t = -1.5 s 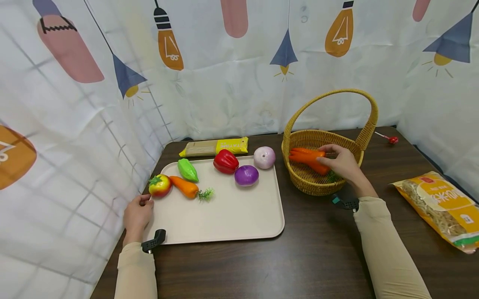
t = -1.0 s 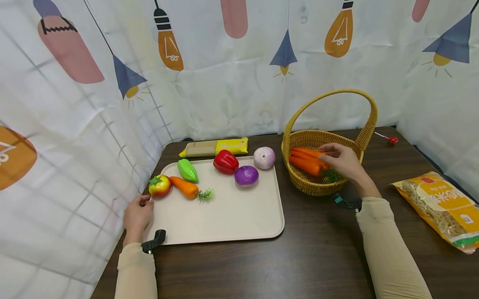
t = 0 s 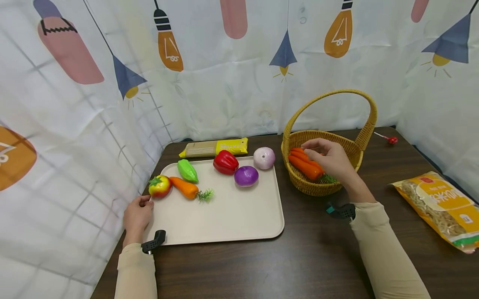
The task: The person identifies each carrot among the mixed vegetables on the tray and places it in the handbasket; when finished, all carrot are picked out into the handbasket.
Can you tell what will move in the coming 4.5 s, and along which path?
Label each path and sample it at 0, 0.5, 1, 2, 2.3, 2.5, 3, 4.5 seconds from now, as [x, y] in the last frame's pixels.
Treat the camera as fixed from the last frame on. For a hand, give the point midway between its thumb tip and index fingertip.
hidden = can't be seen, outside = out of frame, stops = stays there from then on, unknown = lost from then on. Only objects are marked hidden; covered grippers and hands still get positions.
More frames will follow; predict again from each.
right hand: [298, 150] [268, 166] [248, 184] [207, 190] [200, 188] [195, 189] [184, 186] [179, 191]

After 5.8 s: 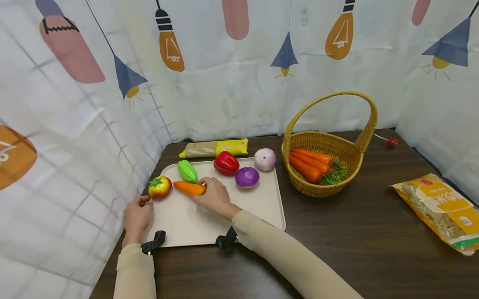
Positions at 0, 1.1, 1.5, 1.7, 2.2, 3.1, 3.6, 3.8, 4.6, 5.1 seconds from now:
orange carrot with green leaves: [192, 189] [212, 188] [218, 186] [227, 183] [238, 182] [252, 171] [263, 160] [268, 157] [292, 148] [310, 144]
right hand: [188, 192] [209, 189] [217, 188] [226, 184] [239, 182] [254, 171] [267, 159] [273, 156] [301, 145] [321, 142]

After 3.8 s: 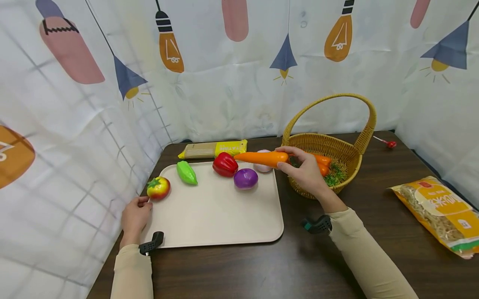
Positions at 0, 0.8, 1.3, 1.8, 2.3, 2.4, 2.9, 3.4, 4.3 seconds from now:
orange carrot with green leaves: [266, 158] [290, 149] [308, 146] [328, 146] [330, 146] [328, 146] [325, 147] [327, 148] [325, 153]
right hand: [271, 157] [299, 147] [319, 143] [340, 142] [338, 144] [335, 144] [330, 144] stops

